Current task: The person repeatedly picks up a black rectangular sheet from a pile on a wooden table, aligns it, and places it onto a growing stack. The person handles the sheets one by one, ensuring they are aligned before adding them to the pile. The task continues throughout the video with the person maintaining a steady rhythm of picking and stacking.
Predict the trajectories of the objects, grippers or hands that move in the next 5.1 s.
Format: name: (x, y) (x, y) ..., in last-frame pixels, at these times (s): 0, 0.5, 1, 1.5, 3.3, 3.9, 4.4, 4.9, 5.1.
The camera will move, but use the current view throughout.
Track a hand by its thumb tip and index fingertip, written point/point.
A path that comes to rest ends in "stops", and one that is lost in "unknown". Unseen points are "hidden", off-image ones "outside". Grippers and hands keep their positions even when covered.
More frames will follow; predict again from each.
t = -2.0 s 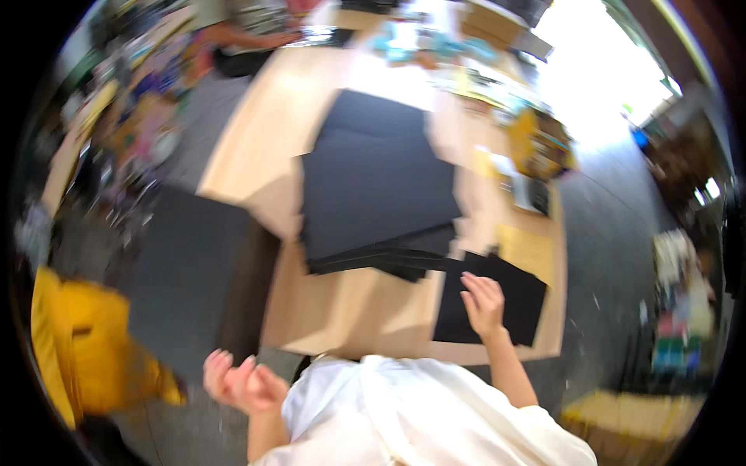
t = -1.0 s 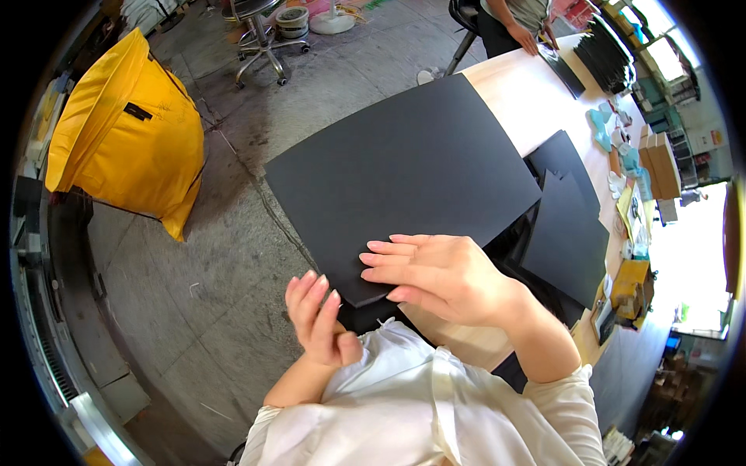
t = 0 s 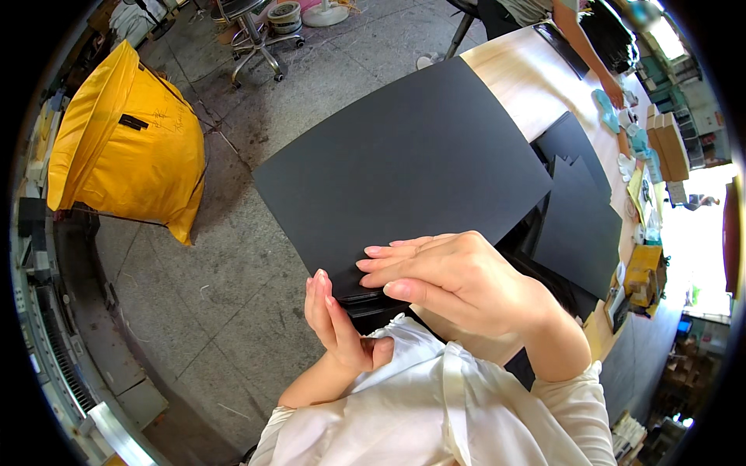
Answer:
bundle of black sheets: (400, 172) (402, 175) (401, 176) (403, 174) (538, 361) (520, 352) (524, 364) (535, 373) (538, 371)
left hand: (389, 342)/(323, 289) (395, 342)/(323, 292) (397, 340)/(323, 293) (396, 341)/(321, 293) (502, 334)/(507, 317) (521, 333)/(529, 305) (526, 337)/(536, 312) (527, 348)/(540, 336) (528, 346)/(540, 332)

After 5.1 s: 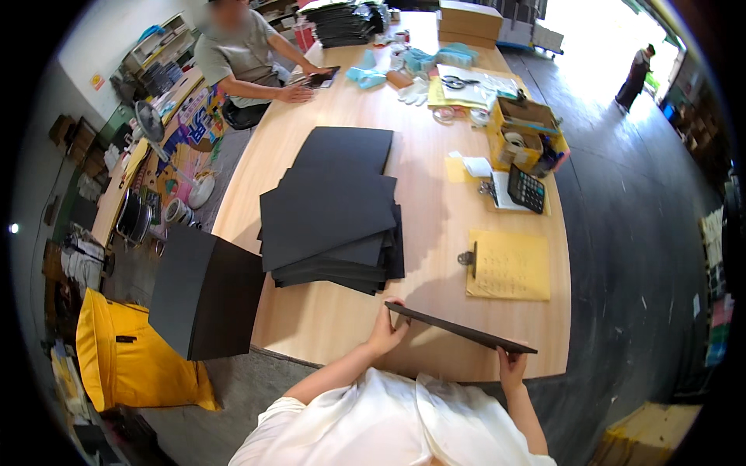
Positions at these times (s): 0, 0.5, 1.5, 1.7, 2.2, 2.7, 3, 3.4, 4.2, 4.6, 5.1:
bundle of black sheets: (459, 329) (360, 230) (335, 218) (335, 215) (315, 213) stops
left hand: (406, 319)/(399, 300) (296, 225)/(273, 197) (308, 211)/(295, 188) (292, 236)/(269, 207) (199, 369)/(181, 363) (209, 366)/(188, 357) (195, 363)/(170, 350) (200, 356)/(171, 347) stops
right hand: (499, 349)/(508, 343) (413, 237)/(430, 208) (349, 234)/(357, 201) (349, 231)/(356, 197) (199, 346)/(178, 336) (193, 345)/(178, 336) (170, 334)/(176, 333) (166, 331)/(176, 333) unknown

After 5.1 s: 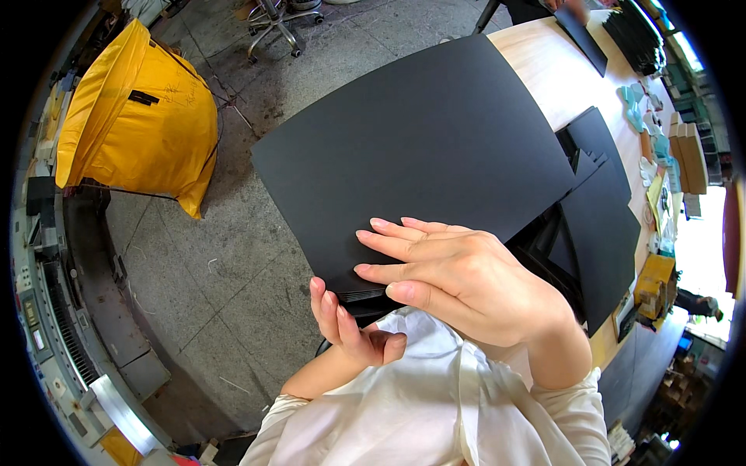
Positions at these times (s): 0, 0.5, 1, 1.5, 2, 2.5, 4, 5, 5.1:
thin batch of black sheets: (411, 160) (413, 159) (414, 159) (416, 159) (416, 158) (417, 159) (424, 163) (645, 366) (627, 386)
left hand: (404, 344)/(336, 304) (399, 348)/(335, 309) (393, 351)/(337, 315) (383, 352)/(335, 320) (395, 342)/(342, 328) (393, 342)/(342, 330) (386, 348)/(338, 341) (526, 376)/(544, 398) (535, 356)/(554, 367)

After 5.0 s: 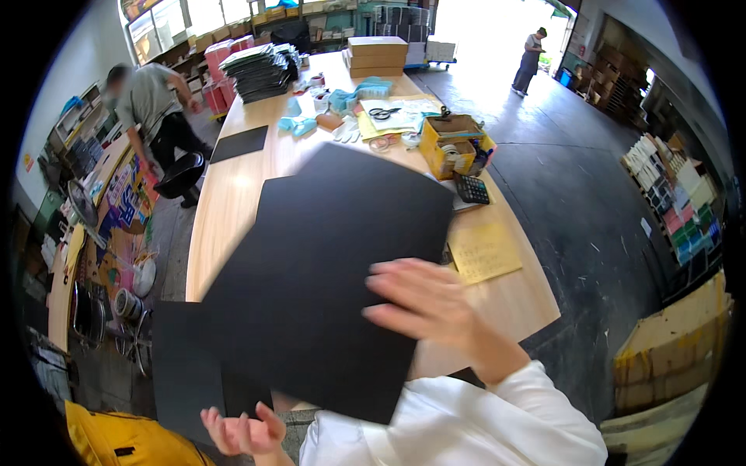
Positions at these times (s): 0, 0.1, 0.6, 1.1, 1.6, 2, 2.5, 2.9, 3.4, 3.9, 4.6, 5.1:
thin batch of black sheets: (336, 285) (422, 268) (459, 318) (452, 322) stops
thin batch of black sheets: (184, 367) (184, 367) (184, 367) (184, 367) (184, 367) (193, 383) (195, 386) (184, 383) stops
left hand: (255, 410)/(237, 415) (273, 392)/(262, 392) (307, 363)/(307, 357) (224, 437)/(218, 435) (230, 461)/(217, 454) (228, 448)/(213, 442) (231, 449)/(213, 443) (246, 447)/(212, 445) (248, 446)/(212, 449) (248, 447)/(212, 450) (249, 447)/(213, 451) (243, 463)/(215, 455)
right hand: (386, 315)/(372, 306) (467, 302)/(465, 291) (468, 347)/(456, 338) (300, 378)/(289, 371) (233, 435)/(211, 433) (234, 432)/(214, 429) (232, 430)/(211, 429) (200, 423)/(203, 422) (200, 426)/(204, 423) unknown

